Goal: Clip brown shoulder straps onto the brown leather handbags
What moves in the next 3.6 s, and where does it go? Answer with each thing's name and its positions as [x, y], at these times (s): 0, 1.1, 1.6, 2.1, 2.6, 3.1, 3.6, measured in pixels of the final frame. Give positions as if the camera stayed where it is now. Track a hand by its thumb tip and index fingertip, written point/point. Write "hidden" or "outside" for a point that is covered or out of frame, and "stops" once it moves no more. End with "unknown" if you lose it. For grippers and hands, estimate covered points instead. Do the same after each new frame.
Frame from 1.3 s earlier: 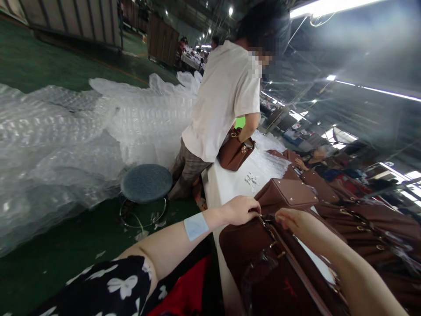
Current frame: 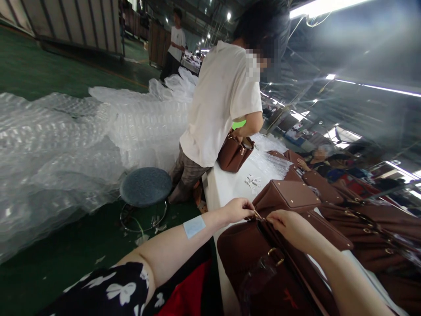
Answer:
brown shoulder strap: [266, 225] [266, 231] [265, 232] [267, 229] [273, 225] [275, 228] [272, 228]
left hand: [255, 215]/[255, 213] [251, 218]/[260, 218] [252, 217]/[258, 219] [258, 206]/[256, 209] [275, 217]/[268, 217] [275, 221]/[269, 222] [271, 225]/[267, 227]
right hand: [270, 219]/[267, 226] [268, 221]/[265, 228] [265, 223]/[264, 231] [270, 223]/[265, 224] [277, 222]/[270, 225] [278, 233]/[271, 227] [270, 234]/[266, 232]

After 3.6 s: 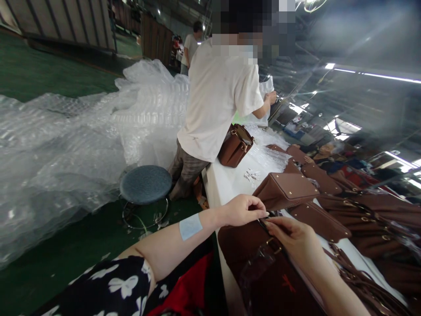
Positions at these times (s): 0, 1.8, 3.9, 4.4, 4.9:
brown leather handbag: [273, 269] [297, 291] stops
brown shoulder strap: [270, 219] [317, 235] outside outside outside
left hand: [269, 216]/[265, 218] [302, 239]/[302, 211] unknown
right hand: [267, 224]/[264, 223] [319, 238]/[308, 228] outside unknown

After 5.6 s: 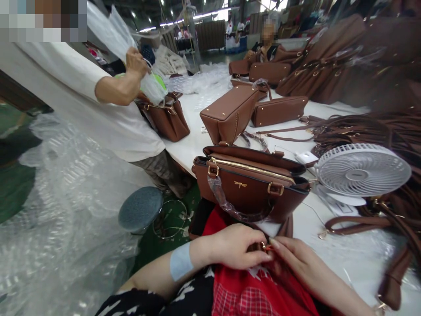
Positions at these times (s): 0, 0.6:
brown shoulder strap: [270, 248] [306, 209]
left hand: [269, 260]/[266, 254] [307, 199]/[292, 198]
right hand: [271, 240]/[275, 266] [326, 195]/[308, 195]

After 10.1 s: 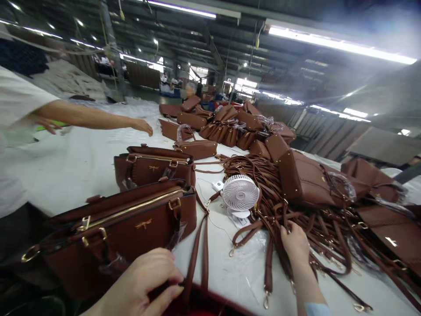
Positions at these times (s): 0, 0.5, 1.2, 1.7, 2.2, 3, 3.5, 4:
brown leather handbag: [125, 235] [125, 235] [125, 235] [125, 235] [125, 235] [135, 226] [140, 231] [156, 223]
brown shoulder strap: [285, 224] [274, 239] [243, 282] [191, 312] [69, 309] [35, 243] [53, 242] [151, 194]
left hand: [175, 286]/[181, 290] [184, 284]/[184, 293] [227, 312]/[227, 289] [181, 274]/[170, 308] outside/[15, 298] [15, 269]/[27, 263] [5, 266]/[26, 260] [23, 238]/[32, 238]

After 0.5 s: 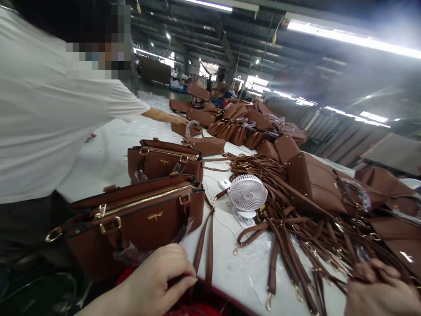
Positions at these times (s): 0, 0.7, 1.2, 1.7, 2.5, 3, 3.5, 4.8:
brown leather handbag: [137, 226] [137, 226] [137, 226] [137, 226] [145, 217] [150, 221] [165, 215] [161, 224]
brown shoulder strap: [281, 243] [249, 281] [200, 304] [93, 289] [60, 223] [75, 223] [164, 187] [197, 201]
left hand: [193, 276]/[193, 285] [232, 308]/[232, 286] [191, 267]/[180, 298] outside/[47, 272] [44, 244]/[53, 240] [35, 241]/[52, 238] [50, 218]/[57, 218] [80, 194]/[83, 198]

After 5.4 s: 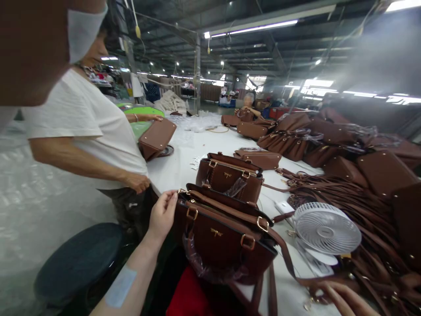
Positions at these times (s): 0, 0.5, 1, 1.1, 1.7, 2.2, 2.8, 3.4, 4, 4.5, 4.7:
brown leather handbag: [220, 239] [220, 237] [219, 234] [219, 234] [219, 234] [219, 234] [219, 234] [219, 234] [219, 234] [219, 234] [225, 247]
brown shoulder strap: [265, 223] [262, 222] [262, 222] [262, 222] [262, 222] [262, 222] [262, 222] [262, 222] [262, 222] [262, 222] [238, 216]

